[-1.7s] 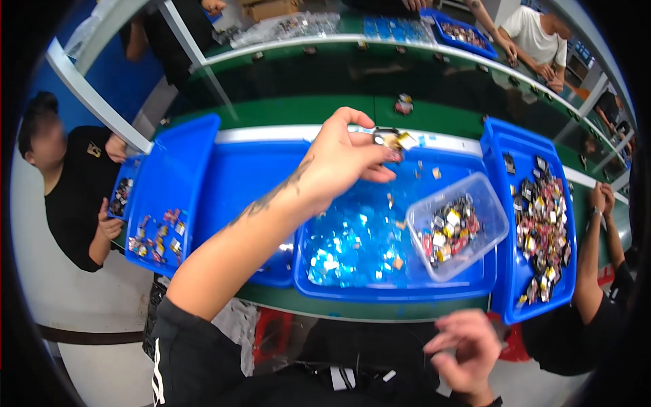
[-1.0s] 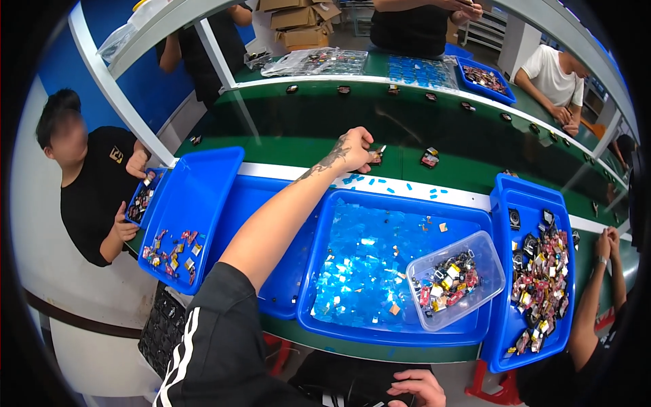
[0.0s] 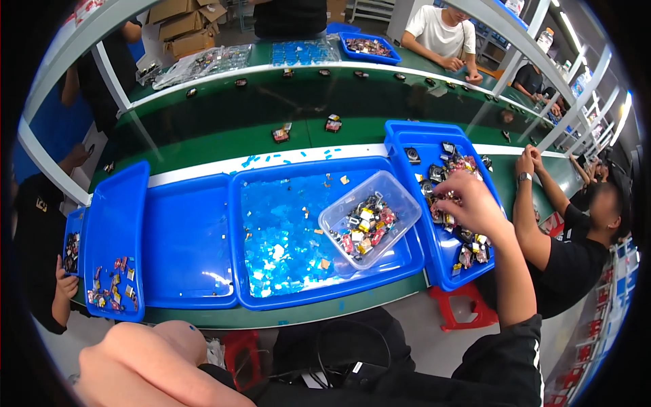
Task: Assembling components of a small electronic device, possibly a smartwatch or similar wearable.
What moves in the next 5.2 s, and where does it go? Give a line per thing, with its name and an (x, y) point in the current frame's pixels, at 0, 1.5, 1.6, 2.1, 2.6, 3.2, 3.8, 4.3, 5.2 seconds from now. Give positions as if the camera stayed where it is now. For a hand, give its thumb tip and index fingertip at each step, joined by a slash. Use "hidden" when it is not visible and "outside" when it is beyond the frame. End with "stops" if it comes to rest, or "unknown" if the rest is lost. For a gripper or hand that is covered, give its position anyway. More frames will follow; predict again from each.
black smartwatch case with circuit board and battery: hidden (360, 266) (357, 263) (362, 273) (357, 282) (357, 292) (359, 298) stops
right hand: (443, 203)/(441, 191) (374, 273)/(376, 249) (369, 275)/(366, 259) (377, 273)/(379, 254) (367, 272)/(368, 267) (368, 302)/(371, 278) (377, 287)/(374, 271) (369, 291)/(369, 269) (368, 321)/(372, 310)

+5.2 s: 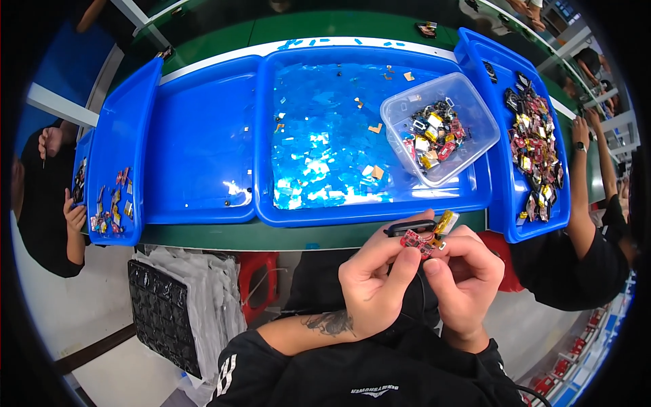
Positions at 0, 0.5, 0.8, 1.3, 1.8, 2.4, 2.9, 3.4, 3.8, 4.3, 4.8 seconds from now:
black smartwatch case with circuit board and battery: (419, 234) (416, 235) (421, 228) (440, 234) (432, 232) (425, 221) (422, 210) (420, 216) (423, 234) (451, 272) (449, 262)
left hand: (411, 251)/(423, 236) (406, 246)/(413, 251) (417, 245)/(422, 242) (419, 247)/(431, 250) (424, 255)/(414, 244) (409, 253)/(414, 223) (409, 237)/(412, 219) (410, 243)/(417, 230) (419, 260)/(422, 245) (436, 305)/(444, 286) (434, 294)/(440, 235)
right hand: (425, 261)/(433, 247) (440, 250)/(443, 248) (446, 245)/(442, 232) (452, 238)/(453, 216) (449, 216)/(449, 201) (438, 198)/(434, 188) (447, 226)/(451, 214) (430, 234)/(438, 221) (436, 249)/(445, 237) (443, 267)/(462, 267) (448, 263)/(458, 253)

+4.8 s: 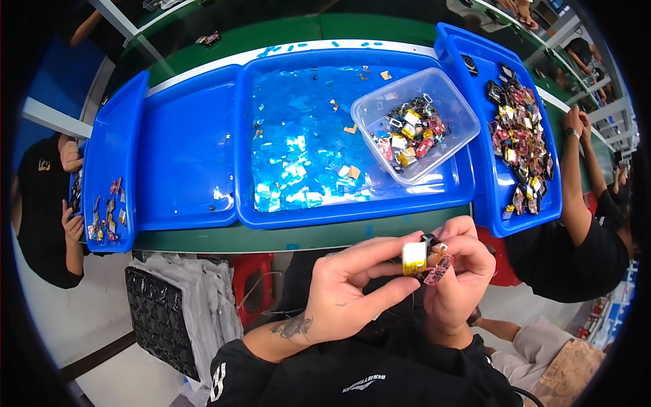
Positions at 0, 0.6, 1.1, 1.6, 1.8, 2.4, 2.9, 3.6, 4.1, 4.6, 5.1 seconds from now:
black smartwatch case with circuit board and battery: (426, 259) (420, 252) (420, 255) (420, 259) (414, 259) (408, 273) (419, 274) (407, 264) (385, 269) (411, 261) (406, 261)
left hand: (411, 292)/(415, 232) (405, 278)/(403, 220) (401, 282)/(403, 224) (407, 290)/(411, 235) (403, 289)/(404, 233) (400, 297)/(396, 250) (404, 299)/(405, 244) (392, 288)/(399, 245) (382, 281)/(382, 249) (399, 283)/(405, 244) (397, 284)/(398, 243)
right hand: (427, 260)/(436, 249) (421, 255)/(426, 238) (434, 267)/(438, 241) (427, 266)/(424, 218) (435, 270)/(448, 250) (424, 280)/(450, 270) (432, 280)/(443, 267) (417, 280)/(418, 263) (402, 268)/(400, 253) (425, 262)/(419, 259) (421, 258)/(427, 252)

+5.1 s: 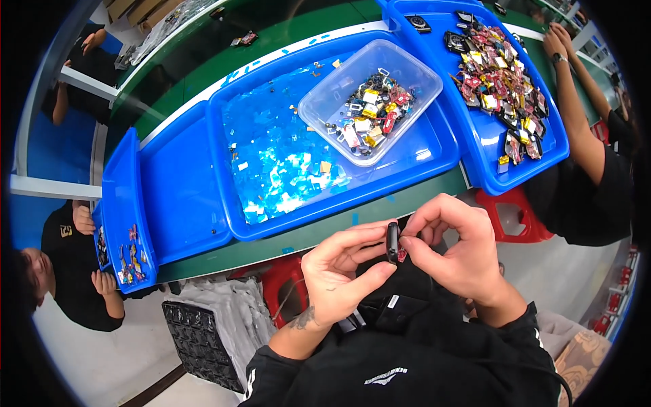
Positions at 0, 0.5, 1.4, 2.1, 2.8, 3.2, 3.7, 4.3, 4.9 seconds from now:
black smartwatch case with circuit board and battery: (395, 243) (395, 250) (404, 263) (402, 259) (423, 280) (424, 282) (426, 281) (419, 277) (416, 286)
left hand: (392, 268)/(381, 226) (382, 269)/(385, 231) (381, 272)/(394, 247) (375, 264)/(394, 239) (393, 311)/(408, 269) (394, 313)/(410, 271) (400, 310)/(411, 271) (397, 299)/(410, 270) (395, 315)/(406, 275)
right hand: (411, 237)/(414, 229) (415, 251)/(416, 244) (420, 282)/(413, 284) (425, 281)/(410, 274) (430, 281)/(418, 294) (425, 289)/(424, 296) (435, 289)/(420, 291) (439, 297)/(419, 283) (435, 293)/(428, 283)

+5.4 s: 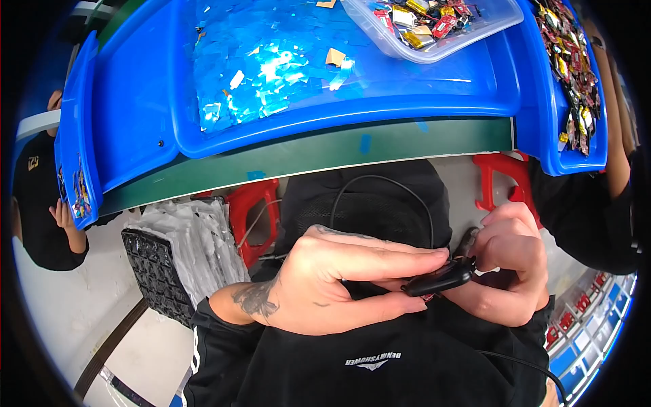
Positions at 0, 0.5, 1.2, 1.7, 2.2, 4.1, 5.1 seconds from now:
black smartwatch case with circuit board and battery: (440, 279) (440, 270) (446, 280) (449, 282) (448, 288) (388, 195) outside
left hand: (404, 307)/(438, 257) (412, 295)/(436, 248) (407, 301)/(432, 253) (413, 305)/(440, 256) (405, 305)/(435, 260) (377, 203)/(386, 168) unknown
right hand: (455, 282)/(452, 284) (453, 283)/(447, 280) (454, 285)/(447, 290) (454, 283)/(450, 292) (469, 273)/(465, 295) (411, 234)/(445, 170) outside

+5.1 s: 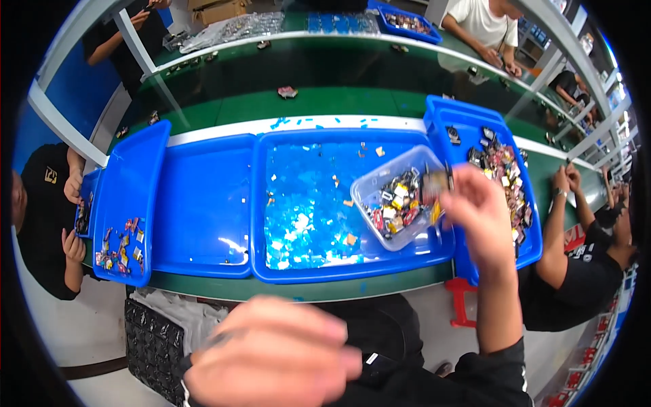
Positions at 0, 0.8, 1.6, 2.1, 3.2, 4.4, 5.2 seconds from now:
black smartwatch case with circuit board and battery: (436, 190) (381, 104) (403, 98) (403, 98) (403, 98) (403, 98) hidden
black smartwatch case with red circuit board: hidden hidden (483, 157) (483, 157) (485, 152) (341, 174) (333, 189)
left hand: (343, 379)/(327, 367) (238, 123)/(244, 109) (241, 134)/(243, 129) (244, 132)/(247, 129) (250, 140)/(250, 137) (346, 167)/(353, 161) (343, 188)/(345, 171)
right hand: (437, 195)/(437, 182) (385, 107)/(391, 101) (499, 151)/(499, 148) (520, 180)/(522, 180) (485, 162)/(489, 147) (395, 155)/(390, 134) (355, 95)/(363, 86)

